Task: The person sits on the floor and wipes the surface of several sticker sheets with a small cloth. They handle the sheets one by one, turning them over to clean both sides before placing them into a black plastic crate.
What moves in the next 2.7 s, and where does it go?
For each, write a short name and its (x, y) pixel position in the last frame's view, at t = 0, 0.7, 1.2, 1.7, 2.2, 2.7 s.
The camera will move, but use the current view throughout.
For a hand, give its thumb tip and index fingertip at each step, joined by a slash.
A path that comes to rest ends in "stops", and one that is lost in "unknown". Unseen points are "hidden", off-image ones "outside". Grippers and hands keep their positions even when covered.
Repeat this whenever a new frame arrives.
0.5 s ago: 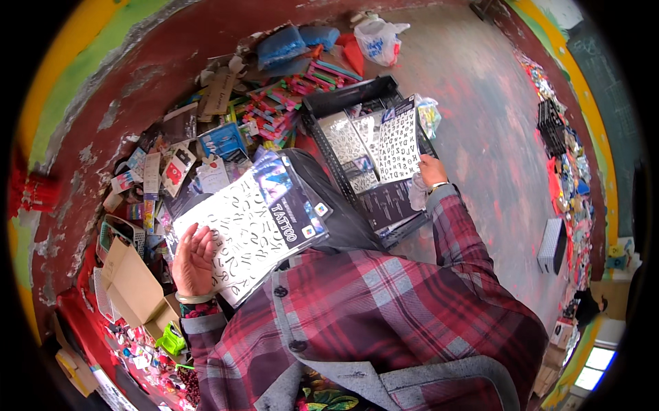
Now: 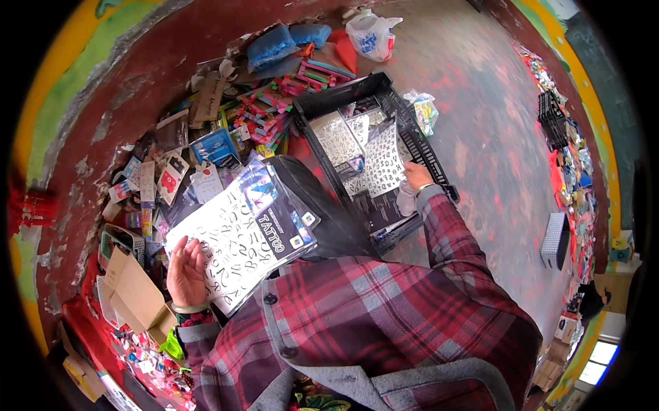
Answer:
small-print sticker sheet: (383, 159) (340, 147) stops
small grey cloth: (406, 200) (367, 189) (369, 180) (350, 118) (211, 263) hidden
left hand: (175, 254)/(184, 238) (176, 257)/(184, 244) (175, 257)/(182, 243) (168, 266)/(165, 259) (191, 258)/(184, 257) (196, 258)/(191, 249)
right hand: (404, 171)/(403, 170) (366, 176)/(371, 169) (364, 167)/(371, 163) (367, 88)/(349, 92) (211, 262)/(181, 246) (254, 233)/(236, 206)

